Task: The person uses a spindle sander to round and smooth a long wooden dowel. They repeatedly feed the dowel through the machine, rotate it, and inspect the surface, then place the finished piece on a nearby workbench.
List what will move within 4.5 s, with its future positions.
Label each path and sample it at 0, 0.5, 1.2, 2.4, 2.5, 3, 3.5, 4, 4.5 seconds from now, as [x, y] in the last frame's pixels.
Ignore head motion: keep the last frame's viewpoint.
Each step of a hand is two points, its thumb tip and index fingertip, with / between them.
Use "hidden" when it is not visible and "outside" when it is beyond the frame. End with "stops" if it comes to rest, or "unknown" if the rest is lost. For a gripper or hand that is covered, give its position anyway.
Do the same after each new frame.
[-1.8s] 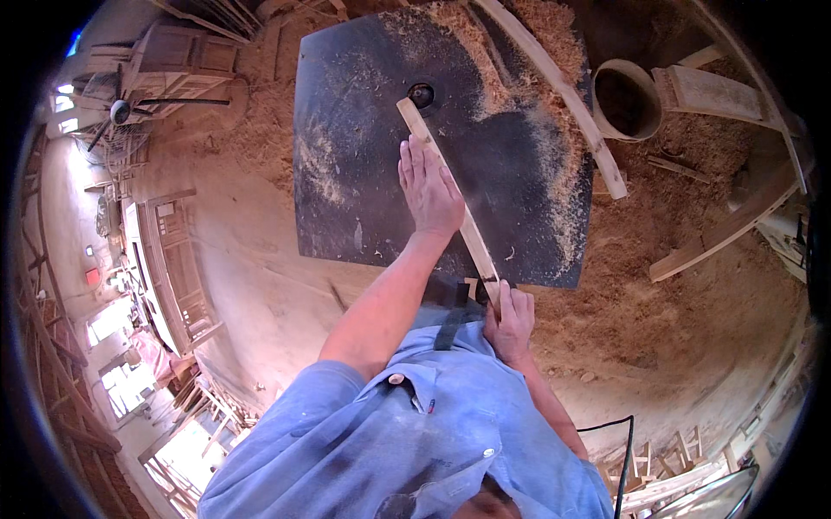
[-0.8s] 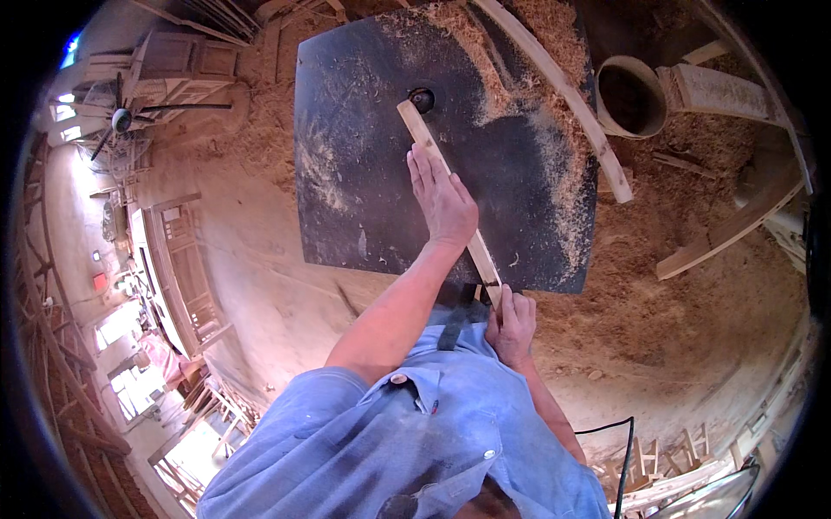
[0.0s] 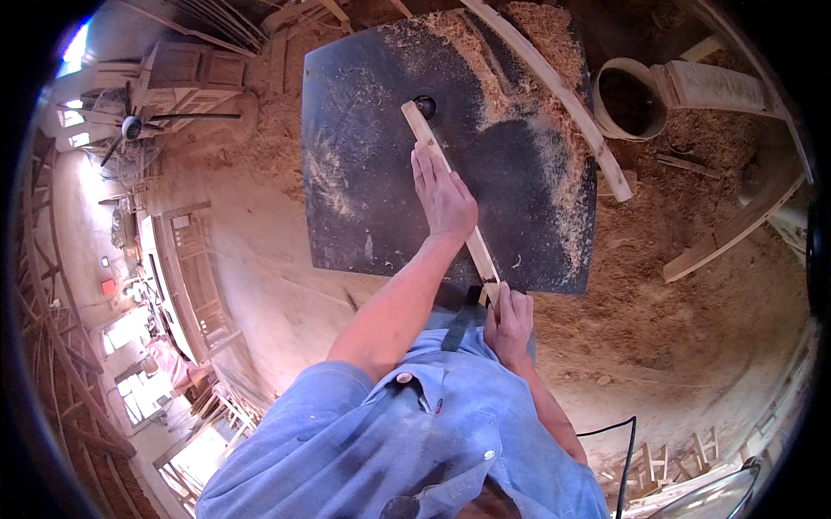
long curved wooden dowel: [461, 206] [463, 213] [464, 211] [456, 184] [454, 187] [444, 168] [437, 154] [429, 139] [416, 120]
left hand: [454, 175]/[431, 150] [456, 184]/[432, 156] [455, 180]/[433, 155] [411, 119]/[389, 105] [383, 92]/[363, 84] [387, 52]/[367, 45] [376, 46]/[357, 41] [369, 38]/[351, 33] [357, 25]/[336, 24]
right hand: [494, 308]/[505, 283] [495, 316]/[505, 292] [497, 313]/[506, 288] [490, 277]/[498, 254] [492, 280]/[499, 256] [490, 271]/[495, 246] [487, 254]/[491, 228] [482, 236]/[484, 208] [464, 206]/[466, 178]

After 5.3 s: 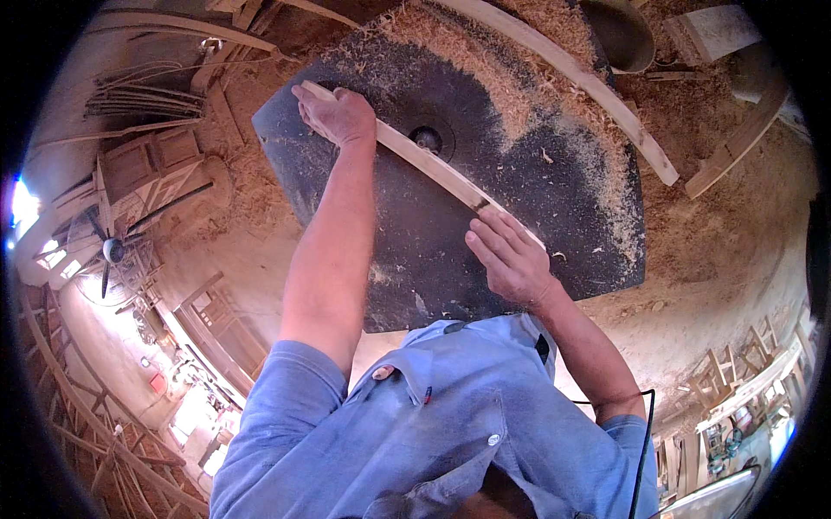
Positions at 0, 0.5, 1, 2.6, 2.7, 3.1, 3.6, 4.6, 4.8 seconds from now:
long curved wooden dowel: [430, 165] [411, 153] [384, 144] [254, 224] [255, 224] [318, 255] [518, 273] [501, 252] [500, 248]
left hand: [338, 90]/[291, 92] [313, 90]/[265, 91] [283, 101]/[249, 103] [149, 204]/[149, 188] [152, 204]/[154, 182] [253, 233]/[261, 200] [550, 314]/[559, 310] [468, 224]/[436, 208] [468, 216]/[435, 199]
right hand: [493, 256]/[473, 233] [471, 237]/[450, 210] [442, 224]/[420, 191] [364, 276]/[364, 245] [372, 280]/[370, 246] [461, 319]/[452, 286] [632, 323]/[644, 298] [557, 325]/[566, 320] [556, 324]/[564, 319]

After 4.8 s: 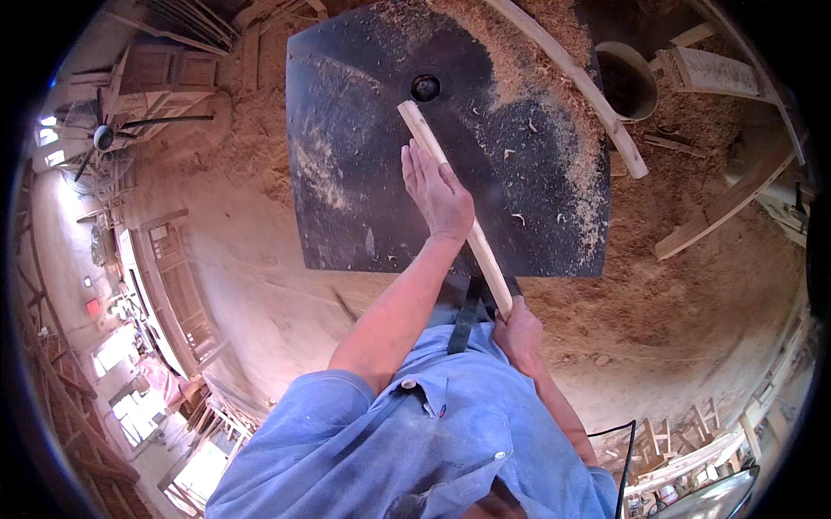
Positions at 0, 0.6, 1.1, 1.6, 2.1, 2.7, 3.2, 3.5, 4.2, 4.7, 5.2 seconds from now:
long curved wooden dowel: [464, 211] [462, 202] [461, 200] [462, 195] [464, 198] [464, 195] [461, 185] [456, 173] [454, 166] [437, 150] [430, 127]
left hand: [443, 165]/[418, 145] [445, 155]/[421, 135] [445, 154]/[422, 133] [442, 145]/[417, 122] [447, 148]/[424, 121] [439, 138]/[416, 113] [433, 125]/[410, 101] [425, 109]/[402, 88] [378, 42]/[355, 35] unknown
right hand: [501, 313]/[511, 310] [496, 311]/[505, 306] [494, 310]/[501, 306] [496, 299]/[502, 297] [498, 303]/[505, 301] [492, 297]/[505, 274] [492, 284]/[501, 261] [488, 267]/[497, 244] [501, 273]/[507, 251] [487, 257]/[497, 235] [482, 230]/[488, 202]

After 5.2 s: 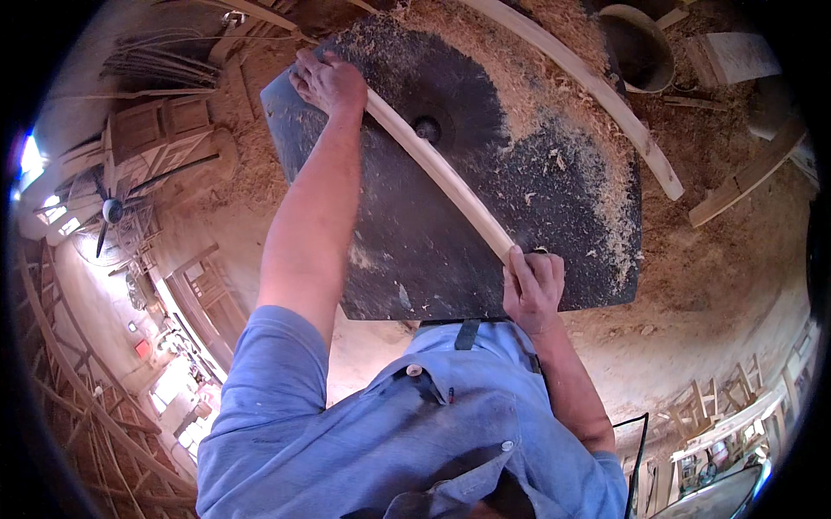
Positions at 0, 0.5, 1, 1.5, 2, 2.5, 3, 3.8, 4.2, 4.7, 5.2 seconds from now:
long curved wooden dowel: [440, 170] [414, 147] [416, 146] [414, 142] [405, 135] [390, 124] [371, 117] [328, 113] [279, 160] [231, 246] [262, 304]
left hand: [327, 53]/[299, 52] [311, 47]/[280, 53] [333, 60]/[301, 61] [349, 71]/[309, 75] [342, 70]/[293, 71] [325, 66]/[281, 70] [302, 68]/[257, 78] [266, 90]/[234, 104] [210, 125]/[201, 134] [153, 230]/[152, 213] [188, 306]/[172, 273]
right hand: [512, 269]/[515, 247] [495, 238]/[496, 219] [478, 216]/[479, 196] [458, 238]/[447, 204] [441, 236]/[431, 199] [428, 223]/[412, 187] [409, 202]/[391, 166] [361, 180]/[338, 152] [350, 215]/[353, 180] [389, 303]/[385, 258] [452, 342]/[434, 321]

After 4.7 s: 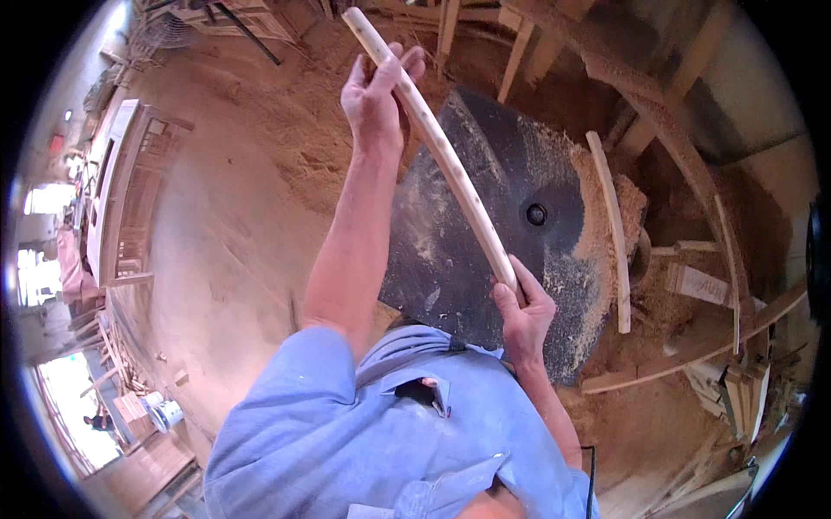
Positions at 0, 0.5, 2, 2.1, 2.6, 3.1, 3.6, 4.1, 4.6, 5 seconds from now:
long curved wooden dowel: [445, 153] [458, 212] [508, 305] [508, 305] [512, 298] [502, 303] [512, 297] [509, 294] [516, 285] [512, 282]
left hand: [398, 60]/[393, 49] [419, 143]/[414, 106] [517, 272]/[512, 246] [518, 271]/[512, 245] [521, 264]/[516, 237] unknown
right hand: [497, 286]/[509, 260] [502, 339]/[521, 314] [486, 388]/[505, 365] [486, 387]/[505, 365] [488, 381]/[508, 357] [486, 385]/[507, 363] [488, 374]/[509, 352] [493, 372]/[512, 358] [497, 359]/[516, 345] [495, 360]/[514, 346]

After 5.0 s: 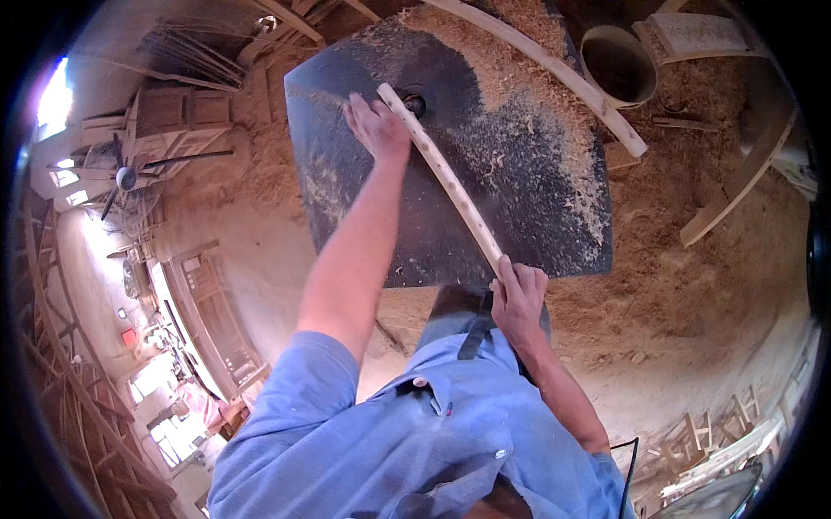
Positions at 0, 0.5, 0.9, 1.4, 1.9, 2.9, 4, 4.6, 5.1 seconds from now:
long curved wooden dowel: [454, 189] [443, 175] [435, 162] [428, 149] [415, 132] [409, 124] [394, 114] [389, 114] [384, 109]
left hand: [376, 102]/[354, 95] [367, 61]/[348, 56] [361, 57]/[341, 53] [353, 50]/[335, 46] [342, 41]/[319, 43] [365, 66]/[331, 53] [342, 65]/[310, 54] [326, 66]/[302, 57] [329, 64]/[293, 58]
right hand: [499, 283]/[503, 258] [499, 283]/[503, 257] [497, 271]/[499, 244] [493, 251]/[494, 223] [482, 225]/[479, 197] [445, 212]/[436, 180] [420, 210]/[404, 158] [404, 196]/[392, 145] [401, 177]/[391, 139]

